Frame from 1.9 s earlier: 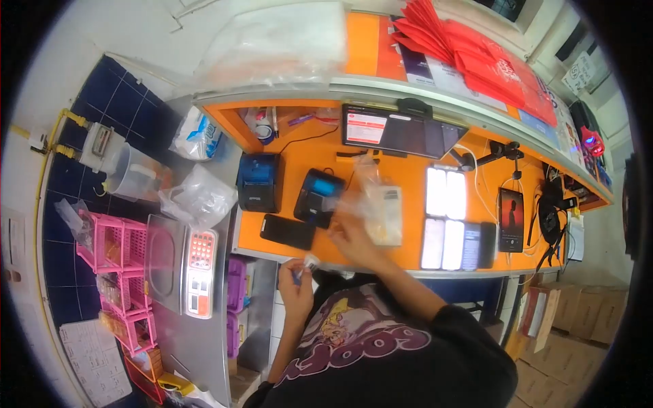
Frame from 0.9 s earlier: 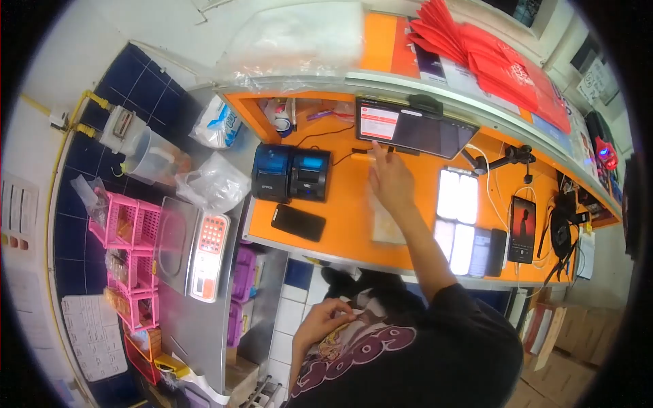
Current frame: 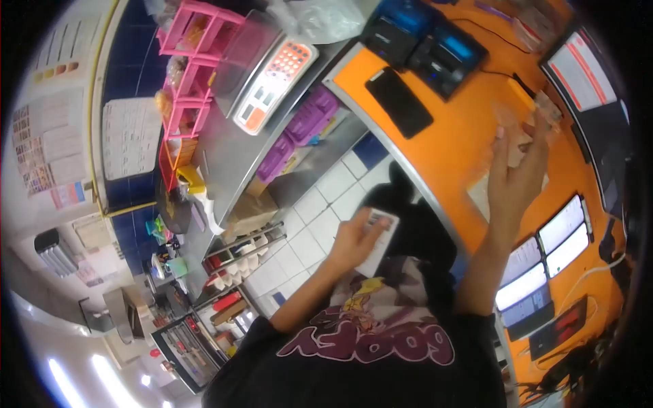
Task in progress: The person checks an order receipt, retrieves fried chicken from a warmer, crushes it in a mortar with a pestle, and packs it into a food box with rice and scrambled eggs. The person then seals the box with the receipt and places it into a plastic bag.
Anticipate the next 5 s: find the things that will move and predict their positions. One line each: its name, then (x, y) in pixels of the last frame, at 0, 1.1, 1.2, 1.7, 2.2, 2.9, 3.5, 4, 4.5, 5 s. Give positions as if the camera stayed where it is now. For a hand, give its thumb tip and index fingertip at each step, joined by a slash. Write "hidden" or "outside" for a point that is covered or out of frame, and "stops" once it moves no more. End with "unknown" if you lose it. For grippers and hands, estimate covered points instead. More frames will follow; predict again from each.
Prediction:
white paper receipt: (377, 241) (350, 208) (331, 211) (260, 228) hidden hidden hidden (313, 238) (364, 246) (346, 272)
left hand: (384, 225)/(381, 227) (343, 196)/(350, 191) (322, 197)/(327, 189) (256, 227)/(258, 222) (294, 248)/(298, 256) (282, 232)/(288, 238) (272, 206)/(272, 203) (330, 228)/(327, 221) (365, 245)/(365, 233) (331, 280)/(330, 277)
right hand: (502, 131)/(532, 111) (377, 169)/(392, 127) (319, 180)/(322, 143) (206, 116)/(205, 109) (239, 46)/(243, 42) (260, 36)/(264, 29) (200, 145)/(206, 140) (462, 303)/(462, 296) (529, 283)/(548, 276) (511, 309)/(523, 303)

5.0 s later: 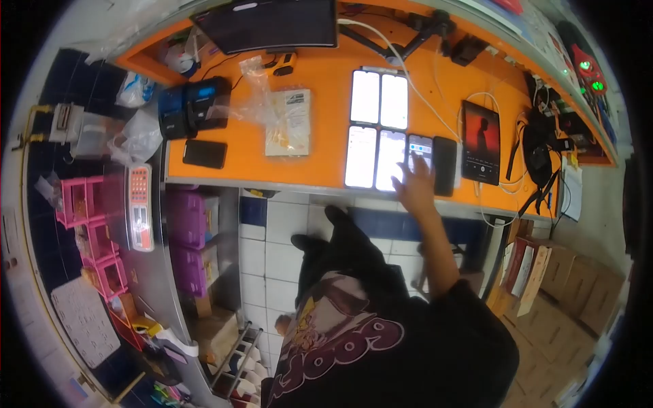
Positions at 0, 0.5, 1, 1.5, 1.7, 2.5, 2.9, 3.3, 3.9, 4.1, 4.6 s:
white paper receipt: (281, 294) (293, 321) outside outside outside outside outside outside hidden hidden hidden
left hand: (287, 314)/(286, 314) (288, 322)/(283, 320) outside outside outside outside outside outside outside outside outside
right hand: (395, 178)/(401, 164) (336, 225)/(340, 216) (302, 304)/(306, 294) (277, 382)/(282, 372) (279, 402)/(278, 396) outside outside outside outside outside outside

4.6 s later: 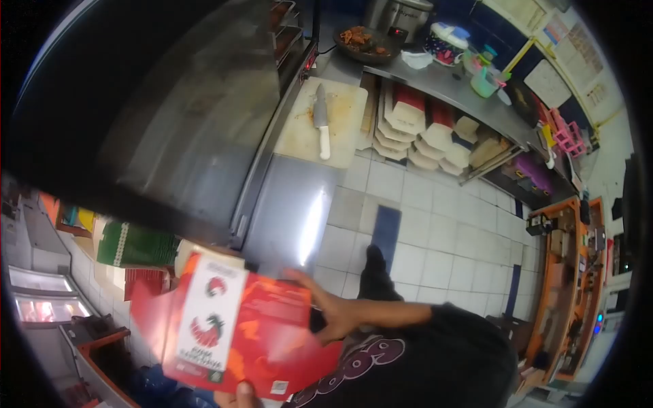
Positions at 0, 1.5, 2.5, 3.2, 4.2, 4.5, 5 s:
white paper receipt: hidden hidden hidden hidden (402, 185) (406, 158) (419, 130)
red cardboard food box: (233, 328) hidden hidden hidden (459, 72) stops
white wrapped rice portion: hidden hidden hidden hidden (404, 151) (447, 69) hidden
left hand: (237, 381)/(218, 355) (278, 278)/(276, 281) (260, 236)/(256, 239) (270, 236)/(267, 238) (388, 152)/(391, 165) (391, 135)/(392, 148) (405, 115)/(402, 121)
right hand: (302, 337)/(282, 280) (297, 211)/(294, 206) (306, 193)/(301, 186) (303, 209)/(301, 203) (408, 147)/(402, 146) (453, 70)/(452, 72) (450, 79)/(458, 81)

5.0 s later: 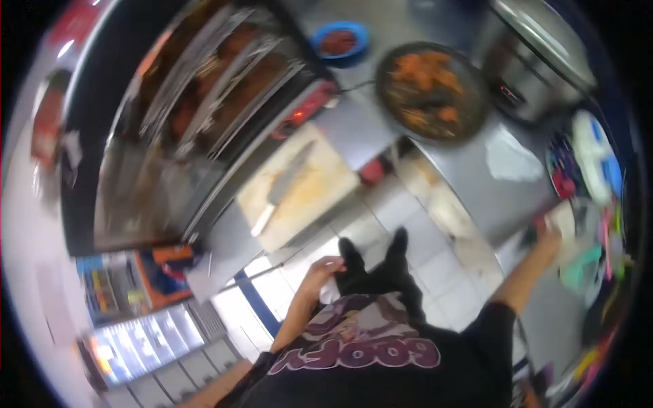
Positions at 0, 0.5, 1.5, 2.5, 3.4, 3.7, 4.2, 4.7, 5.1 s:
white paper receipt: (330, 291) (266, 241) (238, 240) (301, 205) hidden hidden hidden hidden hidden
left hand: (338, 261)/(341, 259) (254, 222)/(252, 217) (234, 200)/(240, 201) (294, 187)/(294, 190) (259, 201)/(257, 198) (253, 204)/(253, 201) (232, 221)/(234, 219) (242, 229)/(245, 228) (253, 222)/(256, 219)
right hand: (543, 222)/(553, 231) (312, 165)/(315, 173) (240, 203)/(237, 200) (315, 166)/(317, 159) (263, 149)/(254, 161) (262, 136)/(243, 144) (205, 110)/(203, 94) (229, 123)/(228, 116) (259, 125)/(259, 114)

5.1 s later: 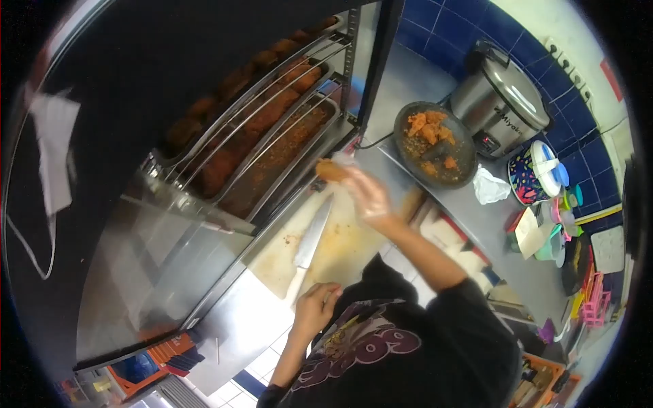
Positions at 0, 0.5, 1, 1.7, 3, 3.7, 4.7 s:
fried chicken piece: (332, 170) (463, 158) (465, 154) (462, 152) (460, 152) (451, 147) (443, 147)
dark stone pestle: (434, 153) (434, 153) (438, 145) (446, 142) (443, 124) (413, 136) (415, 164)
left hand: (338, 291)/(335, 286) (427, 181)/(418, 179) (444, 151)/(432, 143) (452, 140)/(447, 137) (458, 130)/(448, 128) (409, 121)/(409, 124) (412, 149)/(410, 153)
right hand: (350, 179)/(341, 167) (467, 163)/(459, 165) (464, 159)/(460, 153) (458, 160)/(455, 155) (463, 160)/(464, 155) (454, 152)/(452, 143) (440, 163)/(439, 154)

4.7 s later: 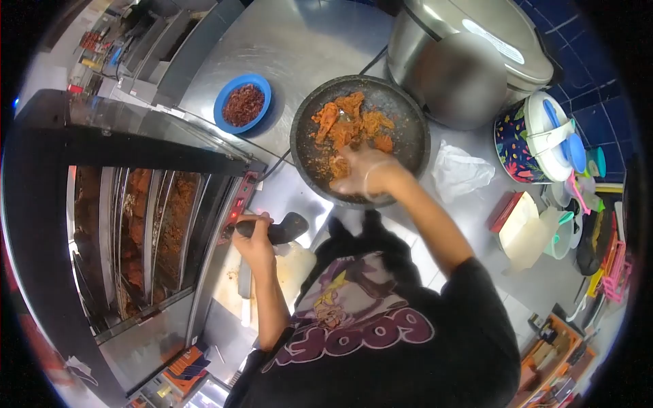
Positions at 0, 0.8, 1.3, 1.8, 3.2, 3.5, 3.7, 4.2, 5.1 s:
fried chicken piece: (341, 166) (367, 165) (500, 318) (531, 223) hidden hidden (503, 244) stops
dark stone pestle: (273, 230) (288, 239) (323, 212) (353, 173) (338, 176) stops
white-handled kitchen knife: (245, 285) (245, 285) (245, 285) hidden (223, 292) (234, 287) (226, 296) (240, 292) (195, 362)
warmer's sliding glass door: (148, 337) (148, 337) (148, 337) (148, 337) (148, 337) (148, 337) (148, 337) (148, 337) (137, 346)
left hand: (263, 213)/(263, 219) (280, 226)/(280, 232) (323, 199)/(318, 203) (343, 150)/(338, 156) (235, 308)/(235, 305) (247, 313)/(237, 308) (247, 325)/(237, 319) (253, 316)/(243, 312) (155, 310)/(151, 308)
right hand: (342, 187)/(350, 164) (374, 143)/(353, 139) (537, 258)/(480, 197) (530, 224)/(533, 218) (271, 272)/(268, 278) (279, 267)/(272, 262) (257, 261)/(249, 263) (382, 146)/(398, 144) outside

